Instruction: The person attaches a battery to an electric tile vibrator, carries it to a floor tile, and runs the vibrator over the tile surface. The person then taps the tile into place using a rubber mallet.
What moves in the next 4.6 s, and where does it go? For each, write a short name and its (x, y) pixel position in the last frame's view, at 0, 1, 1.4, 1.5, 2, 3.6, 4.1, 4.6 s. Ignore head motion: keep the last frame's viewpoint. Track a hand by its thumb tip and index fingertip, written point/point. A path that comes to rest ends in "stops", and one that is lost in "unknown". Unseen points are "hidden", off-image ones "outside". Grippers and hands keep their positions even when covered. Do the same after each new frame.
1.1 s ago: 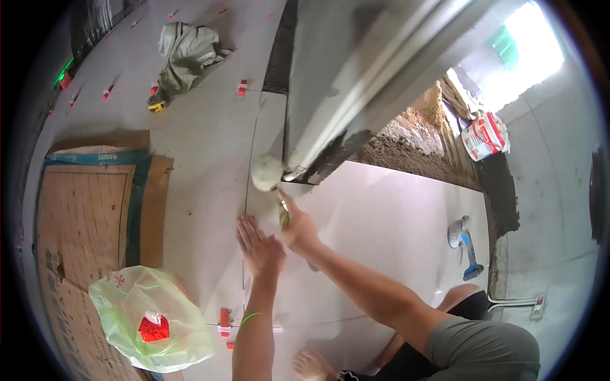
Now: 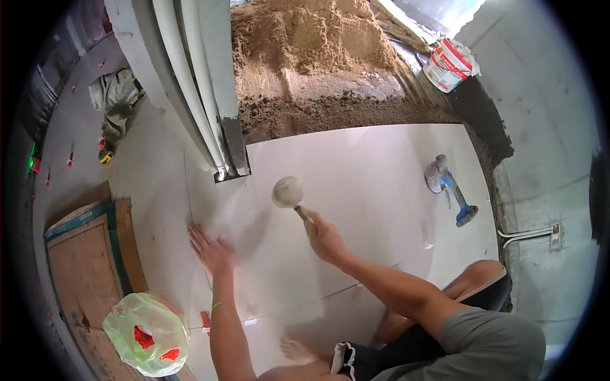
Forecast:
white rubber mallet: (294, 200) (307, 224) (297, 245) (292, 245) (273, 253) (210, 186) (200, 141) (210, 114)
left hand: (220, 237)/(196, 225) (293, 282)/(261, 273) (294, 282)/(260, 272) (293, 283)/(259, 274) (266, 298)/(228, 303) (245, 240)/(208, 230) (250, 240)/(212, 231) (252, 240)/(214, 230)
right hand: (306, 219)/(303, 203) (323, 232)/(338, 241) (310, 250)/(325, 252) (308, 252)/(325, 254) (294, 261)/(311, 265) (221, 203)/(231, 213) (206, 178)/(204, 164) (201, 138)/(206, 140)

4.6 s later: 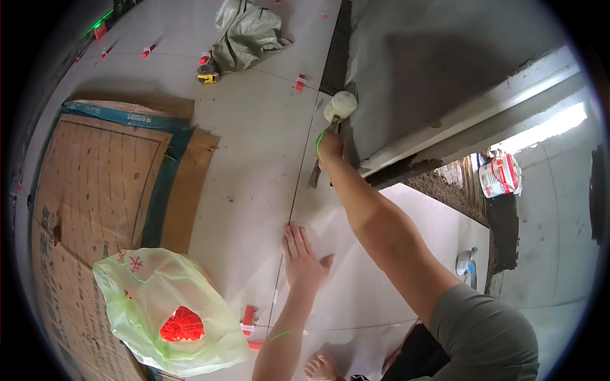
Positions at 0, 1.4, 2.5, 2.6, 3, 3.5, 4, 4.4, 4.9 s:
white rubber mallet: (336, 118) (373, 269) (490, 264) (479, 278) (470, 296) (486, 295) (512, 264) (490, 216) (484, 209)
left hand: (330, 255)/(298, 228) (300, 248)/(286, 225) (384, 313)/(389, 292) (389, 313)/(392, 292) (471, 217)/(464, 211) (451, 223)/(450, 202) (455, 235)/(457, 209) (453, 236)/(457, 209) (448, 229)/(453, 205)
right hand: (316, 133)/(316, 137) (394, 279)/(392, 279) (485, 282)/(479, 286) (479, 291)/(472, 296) (472, 308)/(465, 314) (488, 305)/(482, 313) (513, 268)/(509, 275) (493, 216)/(491, 215) (485, 217)/(484, 217)

